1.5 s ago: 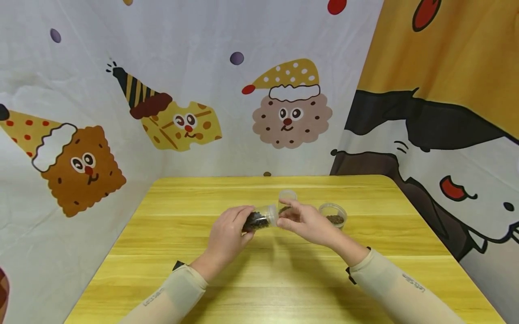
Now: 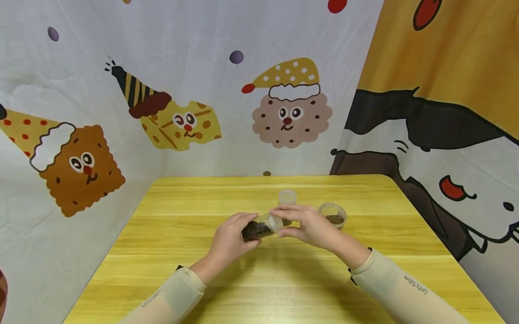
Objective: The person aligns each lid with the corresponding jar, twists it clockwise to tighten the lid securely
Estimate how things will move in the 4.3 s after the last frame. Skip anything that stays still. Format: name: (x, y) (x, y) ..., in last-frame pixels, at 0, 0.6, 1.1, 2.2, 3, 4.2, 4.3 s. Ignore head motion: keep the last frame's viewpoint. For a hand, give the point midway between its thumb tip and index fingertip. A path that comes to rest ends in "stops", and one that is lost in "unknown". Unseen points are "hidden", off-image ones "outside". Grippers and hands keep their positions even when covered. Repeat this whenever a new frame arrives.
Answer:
right hand: (276, 226) (276, 224) (276, 222) (276, 220) (276, 222) (277, 214) (277, 215)

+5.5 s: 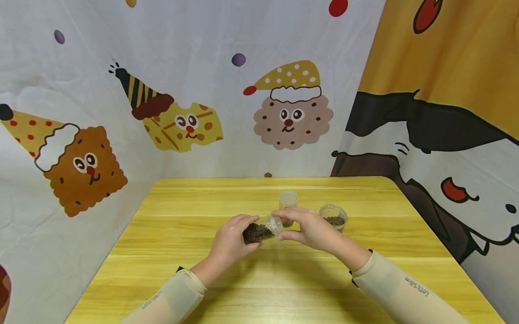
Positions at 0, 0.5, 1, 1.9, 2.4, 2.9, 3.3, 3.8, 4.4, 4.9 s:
right hand: (276, 228) (276, 227) (276, 226) (277, 223) (276, 223) (279, 217) (277, 228) stops

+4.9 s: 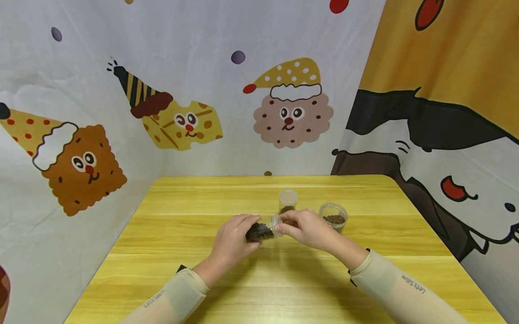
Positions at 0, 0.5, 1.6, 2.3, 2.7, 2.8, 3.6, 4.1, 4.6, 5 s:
small clear jar of dark grains: (260, 231) (260, 230) (259, 232) (261, 232) (261, 230) (261, 230) (256, 230) (255, 229) (251, 226) (248, 223)
translucent round jar lid: (277, 226) (276, 225) (276, 226) (278, 227) (277, 226) (276, 225) (263, 220) (259, 218) (256, 216) (251, 213)
right hand: (279, 224) (276, 226) (274, 228) (275, 228) (274, 226) (274, 225) (270, 224) (269, 225) stops

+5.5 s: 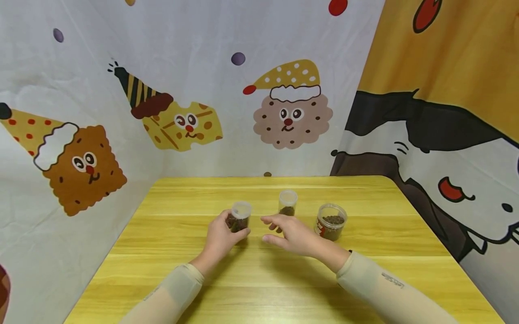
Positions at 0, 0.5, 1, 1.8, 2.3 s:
small clear jar of dark grains: (239, 220) (236, 212) stops
translucent round jar lid: (242, 210) (237, 202) stops
left hand: (245, 222) (242, 214) (241, 212) (239, 210) (236, 221)

